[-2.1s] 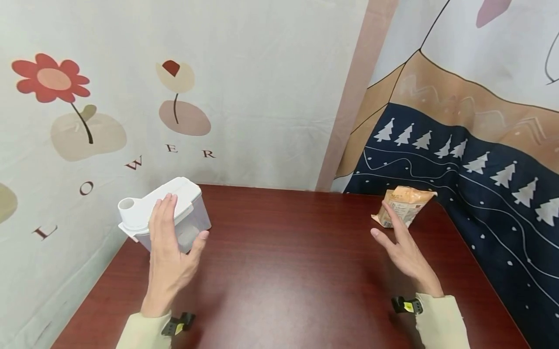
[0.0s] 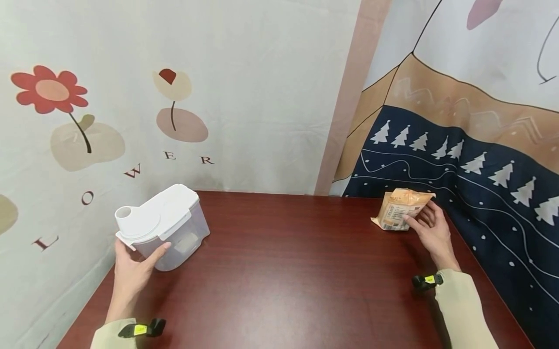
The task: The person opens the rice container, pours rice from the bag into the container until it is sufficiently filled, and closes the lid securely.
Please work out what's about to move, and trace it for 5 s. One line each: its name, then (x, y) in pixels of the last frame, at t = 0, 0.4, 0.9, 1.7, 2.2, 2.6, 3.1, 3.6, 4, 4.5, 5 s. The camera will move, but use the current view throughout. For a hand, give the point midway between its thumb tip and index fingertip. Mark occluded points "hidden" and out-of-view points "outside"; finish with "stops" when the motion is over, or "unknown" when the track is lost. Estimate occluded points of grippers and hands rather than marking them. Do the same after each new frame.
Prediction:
translucent rice container with white lid: (166, 227) (166, 226) (171, 227) (192, 225) (207, 225) (218, 224) (225, 223) (241, 226) (254, 228) (266, 231) (276, 234)
left hand: (142, 236) (144, 235) (150, 235) (169, 233) (184, 232) (197, 232) (203, 232) (219, 233) (230, 234) (241, 236) (249, 238)

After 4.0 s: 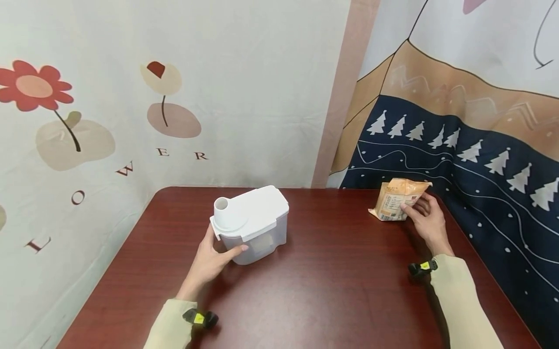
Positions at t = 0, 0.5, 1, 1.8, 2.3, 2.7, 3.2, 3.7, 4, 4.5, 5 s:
translucent rice container with white lid: (252, 224) (264, 227) (274, 229) (294, 235) (302, 235) stops
left hand: (228, 231) (239, 232) (246, 234) (265, 237) (272, 236) stops

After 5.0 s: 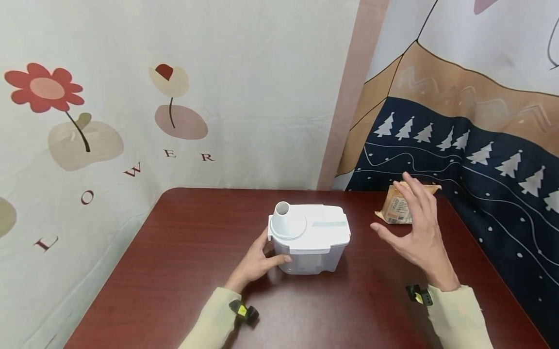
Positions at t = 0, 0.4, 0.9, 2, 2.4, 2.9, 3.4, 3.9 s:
right hand: (378, 207) (352, 216) (326, 233) (301, 249) (302, 246) stops

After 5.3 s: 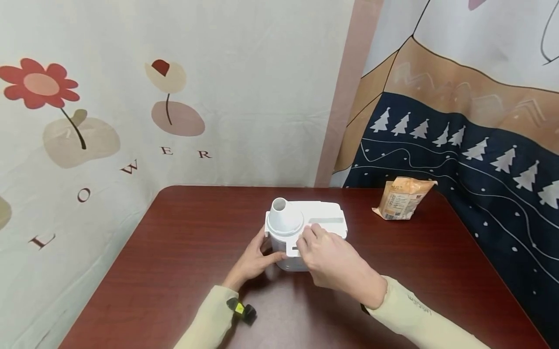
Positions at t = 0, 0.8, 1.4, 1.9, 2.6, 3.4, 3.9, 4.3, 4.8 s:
right hand: (301, 249) (305, 245) (322, 213) (325, 214) (322, 225) (327, 228) (325, 231) (320, 238) (314, 246)

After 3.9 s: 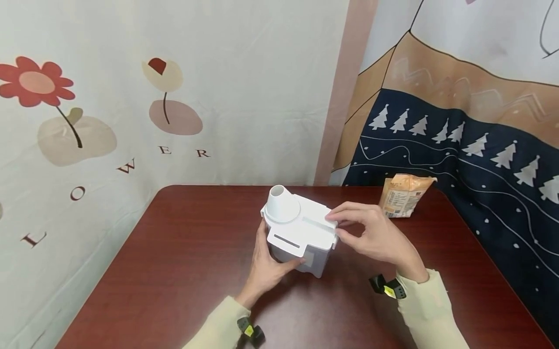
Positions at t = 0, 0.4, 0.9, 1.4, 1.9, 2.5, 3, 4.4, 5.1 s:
right hand: (324, 228) (319, 235) (312, 243) (311, 240) (307, 242) (303, 241) (306, 238) (290, 243) (295, 240)

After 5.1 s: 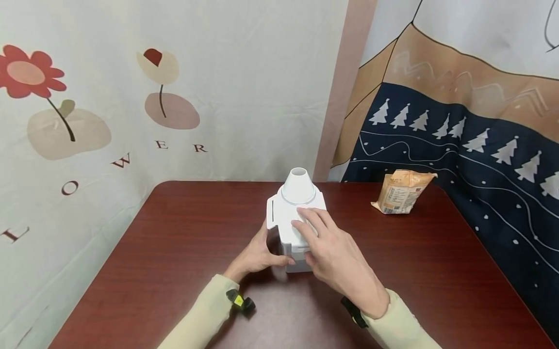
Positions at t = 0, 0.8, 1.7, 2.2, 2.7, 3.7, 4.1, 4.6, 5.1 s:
left hand: (280, 235) (280, 234) (280, 234) (278, 233) (280, 234) (274, 237) (271, 237) stops
right hand: (295, 237) (294, 231) (288, 247) (298, 233) (309, 236) (299, 243) (308, 215) (310, 204) (316, 211)

